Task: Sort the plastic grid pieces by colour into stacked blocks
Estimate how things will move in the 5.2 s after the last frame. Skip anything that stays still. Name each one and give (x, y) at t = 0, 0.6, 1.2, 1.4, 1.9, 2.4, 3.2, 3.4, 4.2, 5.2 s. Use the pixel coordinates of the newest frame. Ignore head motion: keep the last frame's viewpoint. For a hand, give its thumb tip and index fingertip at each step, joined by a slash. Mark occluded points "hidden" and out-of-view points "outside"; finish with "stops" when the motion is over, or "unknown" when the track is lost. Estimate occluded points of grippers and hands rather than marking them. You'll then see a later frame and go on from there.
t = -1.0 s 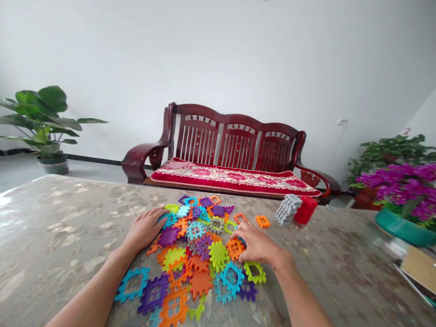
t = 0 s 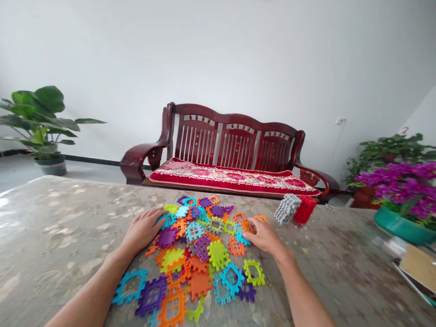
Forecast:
orange window grid piece: (248, 226) (268, 217) (263, 220) stops
orange open grid piece: hidden hidden hidden hidden hidden hidden hidden hidden (217, 240) (235, 224)
right hand: (247, 234)/(246, 220) (265, 220)/(272, 208) (261, 222)/(269, 209) (261, 222)/(269, 210) (262, 224)/(269, 211) (229, 230)/(225, 232) (217, 240)/(217, 239) (219, 243)/(217, 242) (224, 231)/(222, 231) (238, 228)/(238, 216)

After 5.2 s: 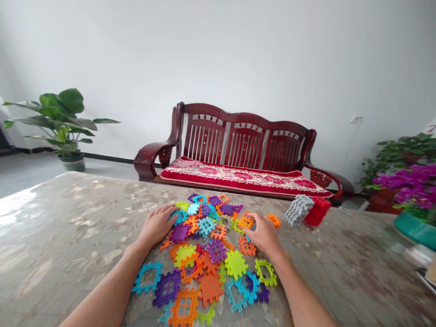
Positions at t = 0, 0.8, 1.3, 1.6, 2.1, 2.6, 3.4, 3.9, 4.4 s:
orange open grid piece: (245, 223) (274, 218) stops
orange open grid piece: (228, 244) (228, 244) (228, 244) (228, 244) (227, 243) (226, 243) (232, 239) (231, 238) (234, 237)
right hand: (248, 227)/(248, 215) (273, 220)/(282, 212) (270, 222)/(282, 212) (266, 218)/(269, 210) (226, 241)/(220, 227) (231, 246)/(229, 243) (231, 246)/(233, 237) (233, 245)/(233, 230) (233, 246)/(233, 233)

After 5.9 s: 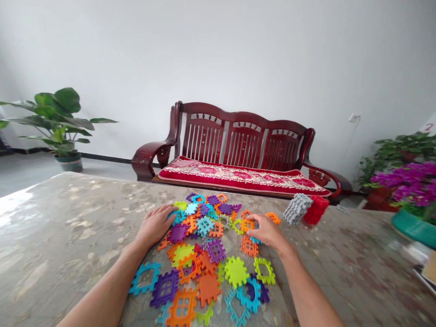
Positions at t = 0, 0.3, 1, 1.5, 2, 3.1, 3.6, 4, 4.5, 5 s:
orange open grid piece: (249, 224) (271, 207) (272, 217) stops
salmon solid grid piece: (206, 263) (206, 263) (206, 263) (206, 263) (206, 263) (215, 248) (229, 225) (232, 233) (237, 237) (237, 237)
right hand: (250, 231)/(247, 219) (268, 210)/(272, 205) (268, 220)/(280, 211) (269, 220)/(281, 210) (224, 244)/(219, 234) (216, 251)/(211, 251) (238, 227)/(229, 222) (233, 240)/(232, 223) (231, 239)/(224, 218) (224, 238)/(221, 221)

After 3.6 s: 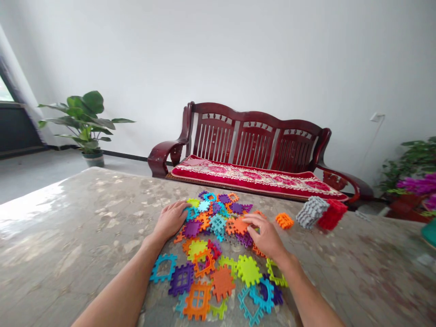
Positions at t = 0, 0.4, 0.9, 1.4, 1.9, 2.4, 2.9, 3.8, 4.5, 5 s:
salmon solid grid piece: (241, 224) (244, 232) (258, 239) stops
salmon window grid piece: (231, 226) (231, 226) (233, 227) (234, 230) (234, 231) (256, 213) (288, 218) stops
left hand: (186, 210)/(191, 206) (186, 210)/(191, 206) (185, 210)/(191, 207) (186, 210)/(191, 207) (186, 211)/(191, 206) (186, 210)/(191, 206) (186, 210)/(190, 206) (186, 211)/(191, 207) (188, 194)/(192, 195) unknown
right hand: (250, 227)/(242, 221) (245, 239)/(244, 222) (243, 238)/(236, 217) (236, 237)/(233, 219) (235, 240)/(234, 221) (255, 219)/(258, 209) (287, 219)/(294, 216) (281, 222)/(293, 213) (296, 218)/(296, 211) (295, 218)/(293, 211)

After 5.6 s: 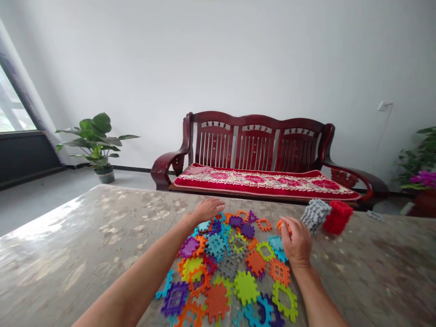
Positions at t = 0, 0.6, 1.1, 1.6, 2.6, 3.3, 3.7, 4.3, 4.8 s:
left hand: (224, 208)/(226, 208) (181, 219)/(185, 214) (177, 221)/(181, 216) stops
right hand: (283, 224)/(278, 219) (259, 234)/(252, 227) (257, 233)/(254, 231) (255, 233)/(250, 233) (251, 249)/(244, 235) (266, 234)/(258, 228) (254, 234)/(252, 222) (257, 232)/(253, 221) (257, 236)/(251, 219)

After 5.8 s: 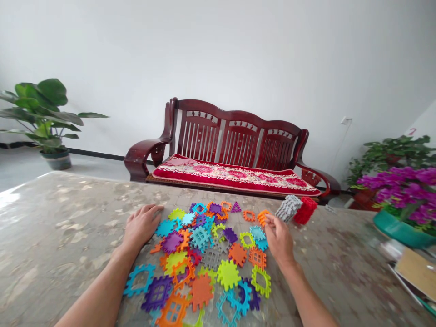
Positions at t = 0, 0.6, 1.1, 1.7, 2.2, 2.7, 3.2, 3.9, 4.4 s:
orange arch frame piece: hidden hidden hidden hidden (232, 221) (239, 221) (244, 222) (239, 225) (265, 211)
left hand: (158, 214)/(162, 208) (164, 212)/(167, 207) stops
right hand: (269, 223)/(266, 217) (237, 235)/(233, 225) (220, 213)/(216, 204) (233, 213)/(228, 215) (231, 225)/(231, 216) (247, 221)/(241, 216) (242, 230)/(237, 215) (241, 232)/(236, 216) (261, 214)/(266, 202)

